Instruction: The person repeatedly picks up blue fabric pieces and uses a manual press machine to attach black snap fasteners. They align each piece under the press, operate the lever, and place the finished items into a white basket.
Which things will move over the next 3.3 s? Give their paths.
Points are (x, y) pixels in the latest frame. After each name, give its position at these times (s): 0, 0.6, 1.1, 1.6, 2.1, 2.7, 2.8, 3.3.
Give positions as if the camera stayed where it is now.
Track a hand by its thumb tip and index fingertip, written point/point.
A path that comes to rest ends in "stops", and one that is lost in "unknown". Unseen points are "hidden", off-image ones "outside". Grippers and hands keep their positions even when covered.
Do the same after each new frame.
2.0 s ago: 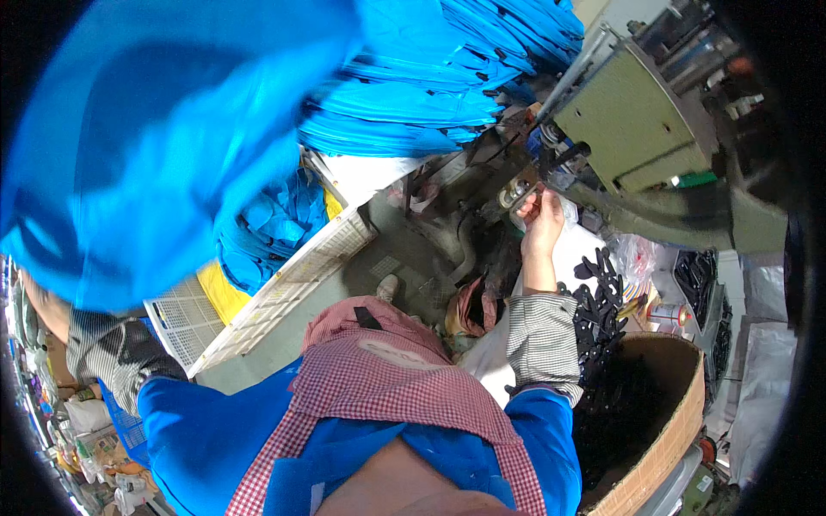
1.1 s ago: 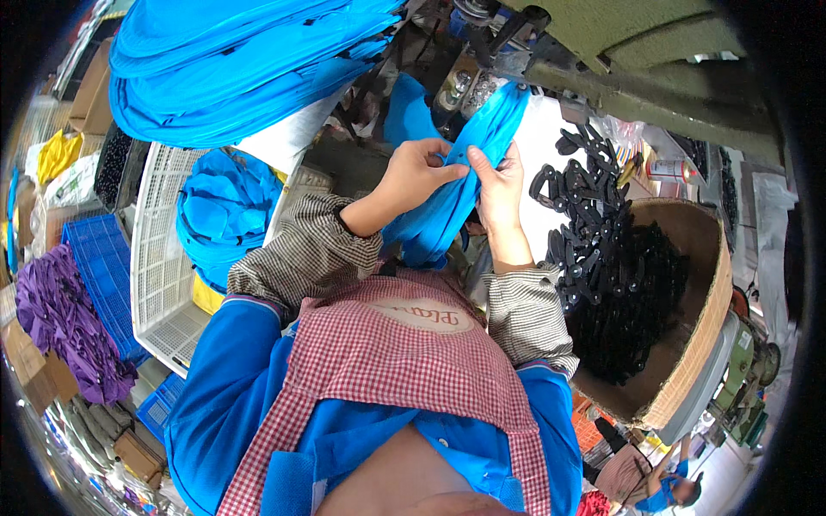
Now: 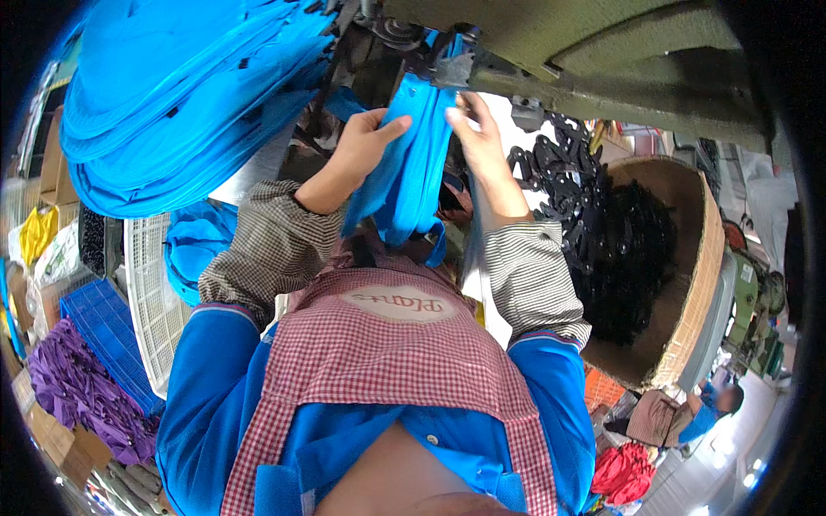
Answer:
blue fabric canopy: (410, 161) (407, 162) (394, 175) (393, 175) (406, 192) (366, 174) (363, 172) (405, 154)
black plastic hinge: (521, 164) (512, 199) (413, 130) (407, 145) (372, 235) (338, 232) (336, 222) (357, 161)
left hand: (409, 117)/(414, 121) (406, 121)/(415, 127) (408, 120)/(421, 126) (410, 118)/(423, 124) (402, 215)/(405, 213) (376, 181)/(375, 159) (375, 158)/(379, 144) (411, 113)/(411, 105)
right hand: (457, 116)/(466, 102) (511, 184)/(534, 171) (435, 143)/(426, 121) (468, 123)/(470, 116) (457, 100)/(460, 101) (437, 93)/(439, 91) (418, 133)/(412, 128) (455, 110)/(439, 111)

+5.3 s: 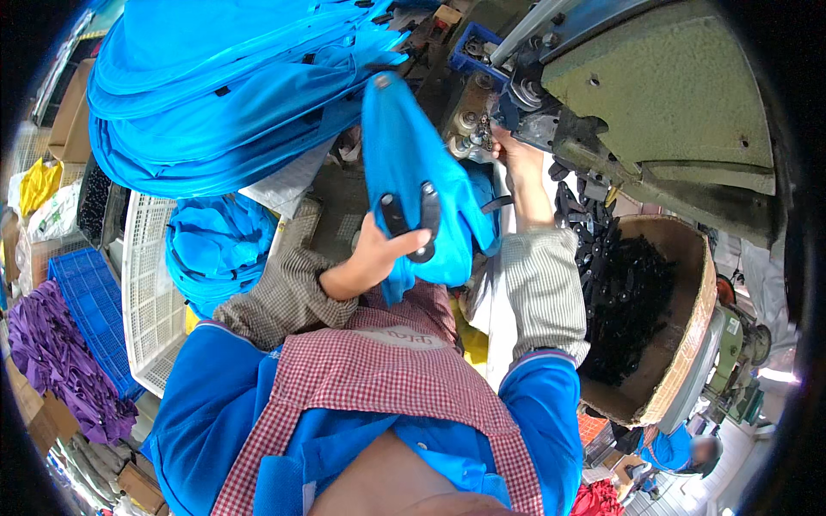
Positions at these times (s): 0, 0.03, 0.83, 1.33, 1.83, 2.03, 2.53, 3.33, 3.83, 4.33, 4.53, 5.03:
blue fabric canopy: (423, 187) (416, 189) (391, 268) (443, 259) (453, 220) (453, 184) (444, 201) (452, 188) stops
black plastic hinge: (535, 259) (535, 259) (535, 259) (535, 259) hidden hidden hidden (529, 254) (545, 210) (503, 169) (489, 145) (495, 185)
left hand: (434, 233)/(434, 198) (426, 241)/(426, 207) (286, 295)/(277, 285) (441, 275)/(436, 249) (470, 188)/(470, 174) (476, 145)/(477, 140) (472, 153)/(469, 147) (450, 140)/(442, 142) (459, 149)/(458, 141) (460, 151)/(463, 147) (462, 147)/(465, 145) (454, 141)/(453, 139)
right hand: (493, 127)/(495, 127) (495, 125)/(495, 126) (485, 239)/(461, 230) (461, 247)/(462, 235) (494, 165)/(487, 153) (494, 127)/(499, 110) (480, 123)/(486, 111) (522, 258)/(531, 250) (555, 191)/(553, 188) (509, 188)/(509, 165) (489, 169)/(493, 148) (498, 143)/(502, 135)

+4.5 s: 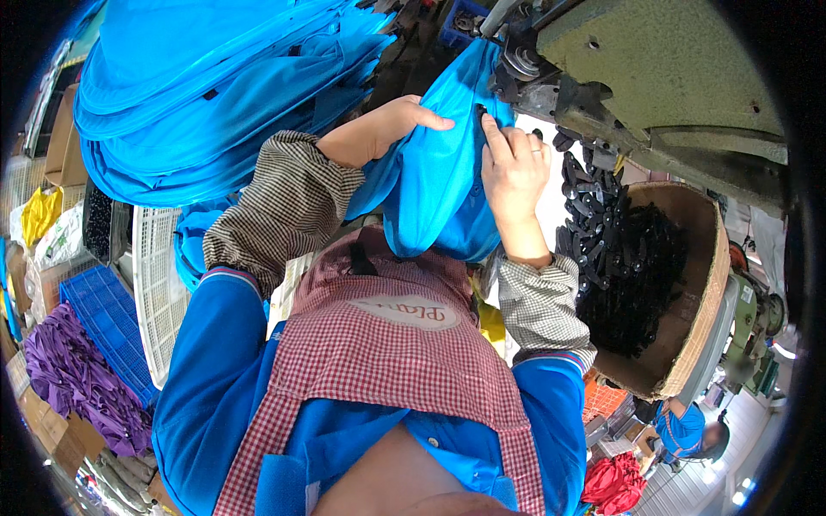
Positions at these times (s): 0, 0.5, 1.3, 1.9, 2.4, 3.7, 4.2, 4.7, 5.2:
blue fabric canopy: (441, 165) (447, 165) (425, 155) (438, 161) (446, 164) (444, 165) (359, 178) (182, 303) (216, 256)
blue fabric canopy: hidden hidden hidden hidden hidden hidden hidden (232, 63) (258, 41)
black plastic hinge: (483, 119) (494, 159) (430, 200) (431, 198) (451, 163) (449, 149) (292, 222) hidden hidden
left hand: (456, 123)/(460, 120) (447, 118)/(447, 116) (430, 141)/(445, 131) (456, 137)/(460, 126) (474, 103)/(475, 101) (451, 113)/(454, 107) (308, 179)/(299, 153) (241, 293)/(226, 281) (266, 35)/(249, 31)
right hand: (487, 142)/(488, 121) (494, 115)/(498, 106) (491, 104)/(488, 102) (457, 165)/(449, 162) (477, 124)/(465, 125) (495, 111)/(497, 127) (497, 106)/(501, 109) (497, 98)/(496, 98) (489, 95)/(489, 97)

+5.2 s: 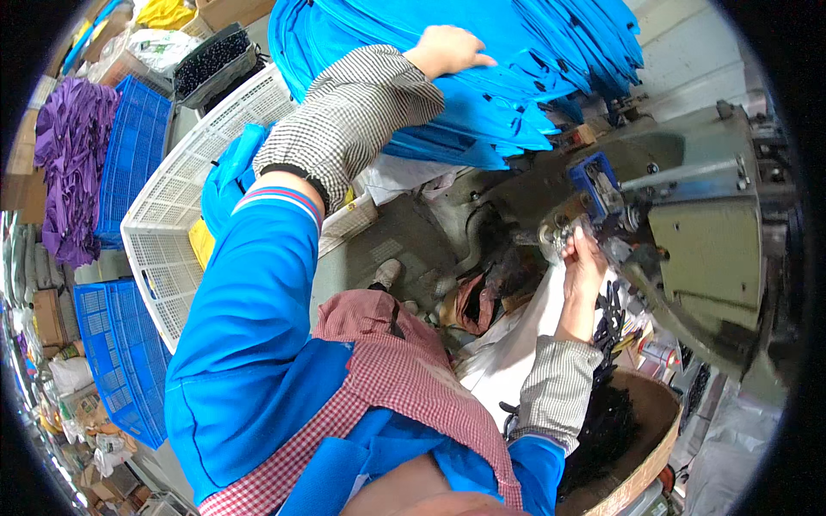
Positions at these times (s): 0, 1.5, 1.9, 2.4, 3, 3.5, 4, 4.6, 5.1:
blue fabric canopy: (465, 64) (496, 294) (518, 297) (521, 270) (524, 265) (520, 266) (517, 269) (516, 272) (507, 283)
black plastic hinge: hidden hidden hidden hidden hidden (562, 310) (563, 285) (533, 259) (466, 298)
left hand: (473, 66)/(465, 52) (500, 303)/(497, 284) (530, 278)/(527, 277) (560, 237)/(561, 240) (541, 235)/(537, 240) (541, 234)/(539, 242) (546, 244)/(546, 252) (549, 241)/(548, 252) (495, 301)/(494, 302)
right hand: (579, 229)/(577, 230) (540, 281)/(540, 265) (559, 265)/(565, 256) (573, 228)/(581, 221) (589, 290)/(598, 285) (576, 303)/(582, 309) (577, 286)/(594, 281) (578, 263)/(583, 259) (561, 244)/(561, 245)

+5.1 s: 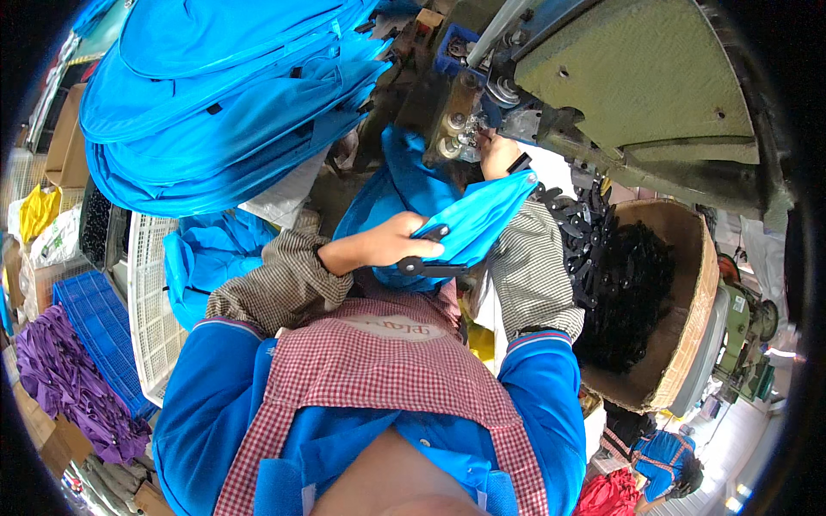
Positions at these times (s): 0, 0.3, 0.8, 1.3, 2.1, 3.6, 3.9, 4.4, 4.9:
blue fabric canopy: (445, 222) (423, 221) (398, 181) (432, 179) (453, 178) (436, 178) (389, 216) (374, 262) (414, 259)
black plastic hinge: (416, 264) (399, 268) (380, 225) (399, 215) (431, 177) (429, 225) (399, 255) hidden hidden
left hand: (441, 251)/(445, 246) (417, 267)/(421, 235) (406, 186)/(407, 166) (435, 168)/(436, 147) (467, 129)/(464, 135) (438, 222)/(435, 192) (410, 257)/(407, 222) (264, 326)/(283, 305) (408, 254)/(404, 238)
right hand: (482, 135)/(484, 135) (478, 133)/(483, 132) (483, 124)/(483, 125) (463, 194)/(452, 186) (500, 145)/(488, 147) (478, 139)/(481, 131) (481, 123)/(476, 123) (464, 215)/(448, 219) (419, 306)/(414, 294)

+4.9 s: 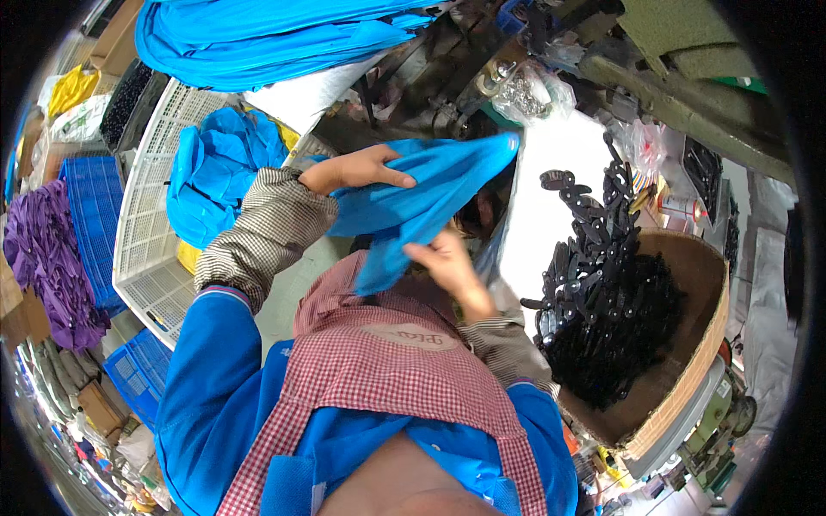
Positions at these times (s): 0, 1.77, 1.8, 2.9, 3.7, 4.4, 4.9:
blue fabric canopy: (419, 193) (463, 129) (460, 127) (458, 122) (457, 117) (447, 79) (446, 91)
black plastic hinge: (556, 181) (556, 181) (556, 181) (520, 120) (506, 132) (467, 128) (444, 136)
left hand: (414, 184)/(415, 172) (491, 88)/(493, 95) (486, 90)/(490, 94) (491, 89)/(494, 97) (483, 83)/(486, 90) (445, 78)/(469, 77) (468, 69)/(480, 79)
right hand: (408, 245)/(407, 232) (517, 83)/(511, 83) (520, 89)/(508, 88) (526, 102)/(525, 108) (536, 109)/(527, 135) (523, 104)/(529, 107) (524, 74)/(523, 78)

